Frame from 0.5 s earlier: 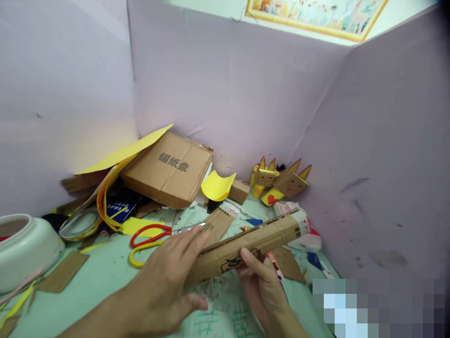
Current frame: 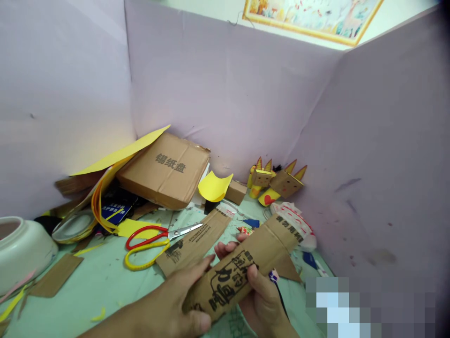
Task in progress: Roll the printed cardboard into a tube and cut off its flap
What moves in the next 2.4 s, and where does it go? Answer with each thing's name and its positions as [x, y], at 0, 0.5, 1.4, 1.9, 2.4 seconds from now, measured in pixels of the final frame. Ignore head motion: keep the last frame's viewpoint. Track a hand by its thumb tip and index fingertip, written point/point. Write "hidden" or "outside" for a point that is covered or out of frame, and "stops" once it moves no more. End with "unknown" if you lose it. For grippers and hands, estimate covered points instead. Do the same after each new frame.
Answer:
printed cardboard tube: [243, 267] [246, 259] [238, 261] [256, 241] [232, 256]
left hand: [214, 336]/[224, 259] [212, 316]/[223, 274] [208, 314]/[221, 272] unknown
right hand: [253, 268]/[246, 240] [252, 253]/[245, 235] [249, 248]/[239, 229] [250, 244]/[236, 233] [257, 264]/[237, 235]

